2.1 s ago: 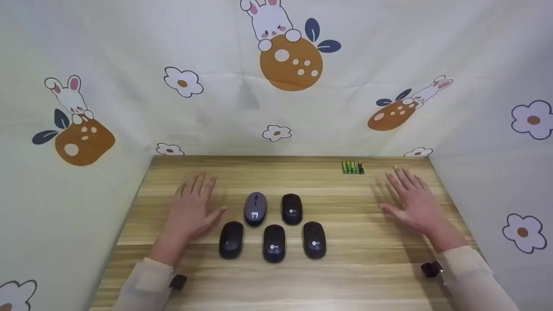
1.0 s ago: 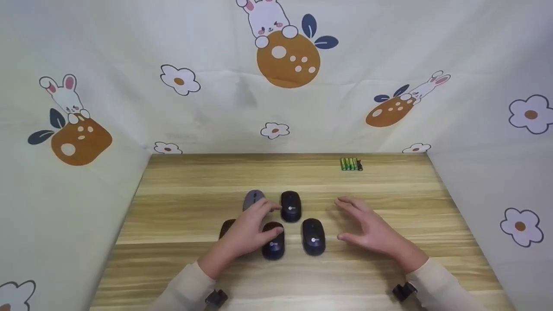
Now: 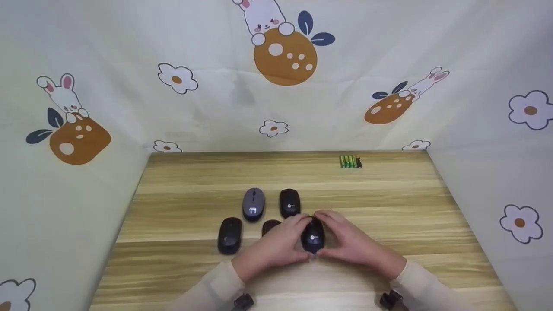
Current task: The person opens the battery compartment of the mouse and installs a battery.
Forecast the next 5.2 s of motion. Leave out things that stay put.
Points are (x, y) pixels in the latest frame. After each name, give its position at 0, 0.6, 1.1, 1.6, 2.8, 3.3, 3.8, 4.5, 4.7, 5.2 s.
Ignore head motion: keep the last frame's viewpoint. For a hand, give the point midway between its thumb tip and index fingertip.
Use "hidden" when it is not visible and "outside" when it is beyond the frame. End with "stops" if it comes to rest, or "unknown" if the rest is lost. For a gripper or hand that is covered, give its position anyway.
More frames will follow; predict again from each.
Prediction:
black wireless mouse: (313, 234) (313, 235) (314, 232) (310, 223) (305, 218) (305, 218) (305, 217) (304, 222) stops
left hand: (309, 238) (308, 237) (309, 234) (306, 228) (297, 220) (299, 220) (301, 217) stops
right hand: (312, 235) (311, 237) (312, 234) (309, 227) (303, 223) (303, 221) (305, 218) (302, 214) stops

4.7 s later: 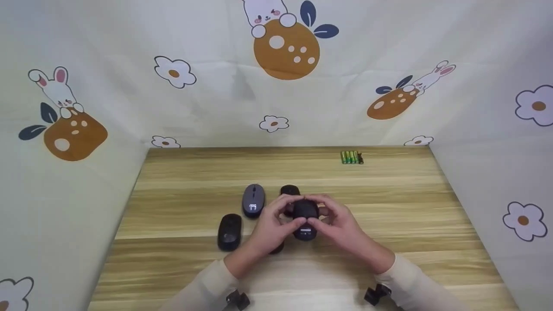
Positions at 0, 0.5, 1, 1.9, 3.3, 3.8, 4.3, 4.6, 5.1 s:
black battery cover: (306, 207) (308, 205) (315, 197) (348, 183) (363, 176) stops
right hand: (303, 212) (305, 209) (313, 202) (346, 185) (360, 178) (361, 179) (362, 173) (362, 163) (356, 158)

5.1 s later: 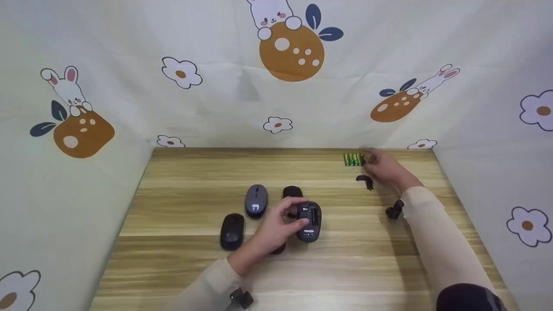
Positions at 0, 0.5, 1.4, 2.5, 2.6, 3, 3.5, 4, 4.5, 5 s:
black and gold battery: (363, 160) (365, 160) (369, 162) (350, 175) (346, 177) (333, 186) (322, 198) (317, 207) stops
right hand: (359, 161) (361, 163) (367, 162) (348, 174) (344, 176) (331, 185) (320, 194) (314, 203) stops

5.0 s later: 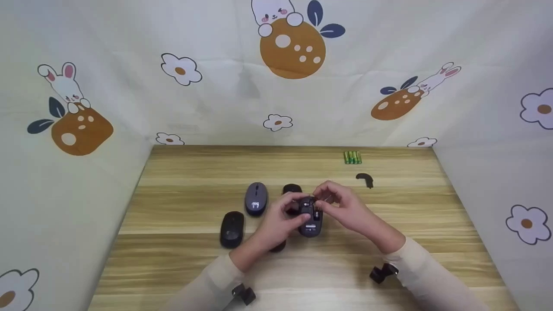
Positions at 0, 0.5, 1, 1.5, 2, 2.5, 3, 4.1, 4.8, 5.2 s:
black wireless mouse: (310, 217) (311, 217) (311, 217) (312, 215) (312, 210) (322, 202) (333, 194) (348, 180) stops
black and gold battery: (316, 208) (317, 210) (318, 211) (319, 208) (317, 202) (326, 195) (337, 186) (352, 173) stops
left hand: (306, 208) (307, 209) (308, 209) (308, 206) (306, 200) (316, 201) (326, 195) (343, 183) (345, 186) (347, 187)
right hand: (311, 204) (310, 204) (311, 208) (311, 205) (310, 213) (319, 205) (330, 196) (343, 183) (346, 185) (346, 187)

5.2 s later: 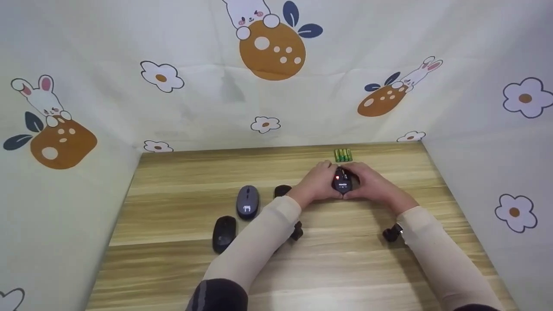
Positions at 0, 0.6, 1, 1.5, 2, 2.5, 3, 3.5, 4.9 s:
left hand: (338, 185) (338, 185) (337, 182) (334, 182) (316, 183) (295, 190) (282, 200) (279, 202) (285, 201)
right hand: (338, 185) (339, 184) (339, 185) (337, 183) (324, 185) (305, 196) (290, 201) stops

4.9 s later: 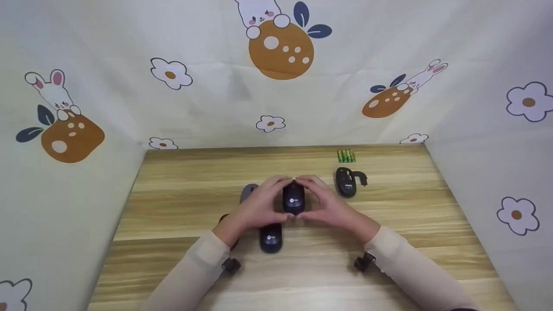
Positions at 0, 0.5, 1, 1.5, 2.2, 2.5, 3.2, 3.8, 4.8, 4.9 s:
black wireless mouse: (294, 198) (296, 200) (300, 201) (301, 201) (302, 202) (302, 201) (301, 206) stops

